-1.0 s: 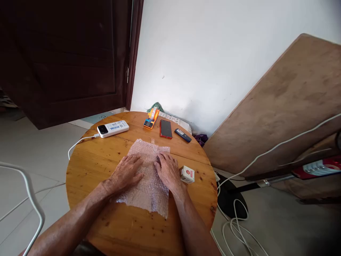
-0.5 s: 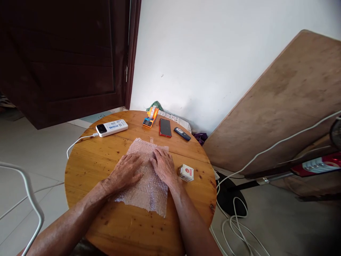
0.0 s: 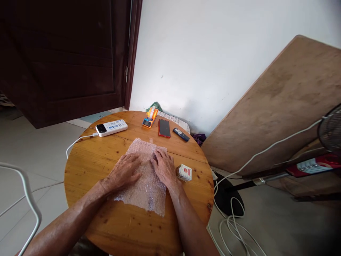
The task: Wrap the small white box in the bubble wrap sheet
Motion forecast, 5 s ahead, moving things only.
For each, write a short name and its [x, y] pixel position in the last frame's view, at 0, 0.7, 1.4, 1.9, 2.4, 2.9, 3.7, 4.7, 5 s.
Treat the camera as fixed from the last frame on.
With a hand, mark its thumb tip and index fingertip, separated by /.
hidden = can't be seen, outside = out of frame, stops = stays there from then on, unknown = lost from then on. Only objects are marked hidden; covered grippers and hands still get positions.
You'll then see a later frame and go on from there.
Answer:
pink bubble wrap sheet: [145, 176] [143, 176] [145, 176] [147, 176] [147, 175] [147, 174] [148, 170] [142, 166] [142, 164]
left hand: [138, 172]/[142, 165] [140, 169]/[137, 155] [140, 169]/[138, 159] [143, 179]/[147, 167] [142, 177]/[145, 167] [141, 172]/[145, 166] [142, 179]/[148, 168] [144, 191]/[152, 169] [142, 189]/[151, 169]
right hand: [153, 159]/[152, 153] [153, 159]/[153, 153] [155, 158]/[155, 151] [152, 163]/[150, 155] [156, 189]/[151, 164] [156, 187]/[151, 165] [158, 176]/[155, 162] [181, 176]/[179, 161] [180, 175]/[178, 162]

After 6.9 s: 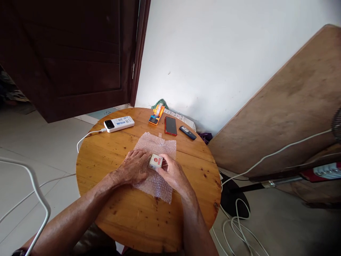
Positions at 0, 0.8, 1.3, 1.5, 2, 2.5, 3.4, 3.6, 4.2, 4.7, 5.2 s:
pink bubble wrap sheet: [154, 167] [155, 167] [154, 167] [153, 166] [154, 166] [155, 165] [154, 159] stops
left hand: [145, 172]/[153, 156] [145, 172]/[153, 157] [143, 168]/[152, 156] [143, 167]/[152, 158] [141, 167]/[152, 155] [142, 165]/[152, 156] [156, 171]/[155, 162] [155, 171]/[156, 161] [150, 168]/[155, 162] stops
right hand: [159, 169]/[157, 159] [159, 169]/[156, 158] [161, 166]/[160, 155] [160, 173]/[159, 169] [159, 193]/[161, 185] [158, 197]/[155, 191] [162, 180]/[161, 186] [163, 178]/[162, 185] [164, 177]/[164, 182] [164, 179]/[164, 184] [165, 172]/[166, 178]

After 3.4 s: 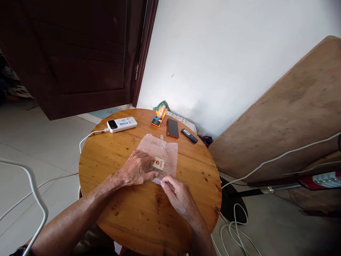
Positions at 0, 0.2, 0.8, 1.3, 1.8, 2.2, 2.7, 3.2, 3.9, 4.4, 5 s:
left hand: [157, 173]/[157, 164] [156, 173]/[157, 163] [151, 169]/[157, 164] [151, 168]/[157, 164] [151, 168]/[157, 164] [150, 168]/[157, 164] [148, 170]/[158, 164] [149, 169]/[158, 164] [149, 170]/[158, 164] [150, 174]/[159, 163] [153, 172]/[159, 163]
right hand: [163, 182]/[162, 189] [164, 181]/[163, 187] [165, 179]/[165, 185] [166, 182]/[165, 187] [166, 174]/[167, 180] [166, 175]/[168, 182] stops

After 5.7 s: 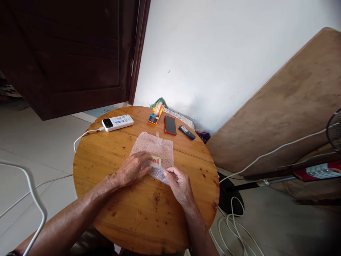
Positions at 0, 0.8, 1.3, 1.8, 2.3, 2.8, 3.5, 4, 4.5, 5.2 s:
pink bubble wrap sheet: [153, 157] [155, 155] [156, 160] [157, 162] [155, 162] [153, 159] [152, 159] [152, 158] [160, 159] [158, 158]
small white box with red logo: [155, 162] [155, 165] [155, 168] [154, 171] [154, 173] [152, 172] hidden hidden hidden hidden
left hand: [150, 166]/[154, 163] [147, 162]/[149, 165] [149, 165]/[151, 166] [149, 165]/[149, 168] [152, 165]/[152, 166] [149, 162]/[149, 161] [137, 158]/[133, 158] [137, 160]/[132, 164] [152, 167]/[151, 168] [149, 158]/[142, 158]
right hand: [165, 171]/[165, 177] [162, 164]/[161, 169] [164, 166]/[163, 170] [162, 167]/[165, 172] [161, 169]/[156, 170] [157, 170]/[150, 163] [155, 171]/[148, 167] [155, 172]/[147, 167] [156, 172]/[148, 167] [155, 173]/[152, 164]

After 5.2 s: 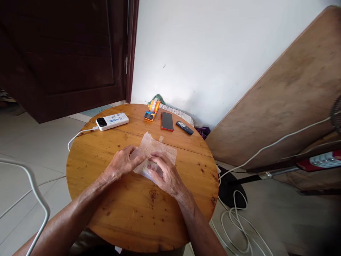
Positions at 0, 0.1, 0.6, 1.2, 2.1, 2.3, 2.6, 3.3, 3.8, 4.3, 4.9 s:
left hand: [144, 155]/[138, 156] [141, 155]/[136, 155] [135, 159]/[135, 160] [146, 163]/[147, 161] [146, 172]/[153, 172] [145, 172]/[155, 172] [145, 173]/[152, 174] [145, 176]/[152, 177] stops
right hand: [151, 170]/[148, 161] [151, 169]/[146, 161] [150, 168]/[142, 161] [149, 170]/[146, 157] [147, 175]/[149, 163] [153, 172]/[154, 159] [162, 171]/[160, 163] [165, 169]/[167, 173] [163, 168]/[167, 175] [169, 174]/[172, 179] [162, 171]/[165, 175]

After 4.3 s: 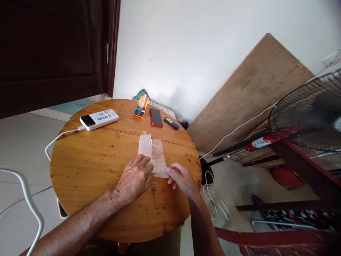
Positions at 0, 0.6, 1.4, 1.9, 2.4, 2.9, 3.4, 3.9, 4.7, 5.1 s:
right hand: [166, 168]/[168, 171] [159, 166]/[161, 169] [159, 163]/[163, 167] [155, 160]/[157, 155] [156, 164]/[156, 152] [155, 170]/[153, 154] [153, 180]/[153, 157] [156, 169]/[152, 160] [163, 174]/[169, 162] [161, 167]/[160, 161]

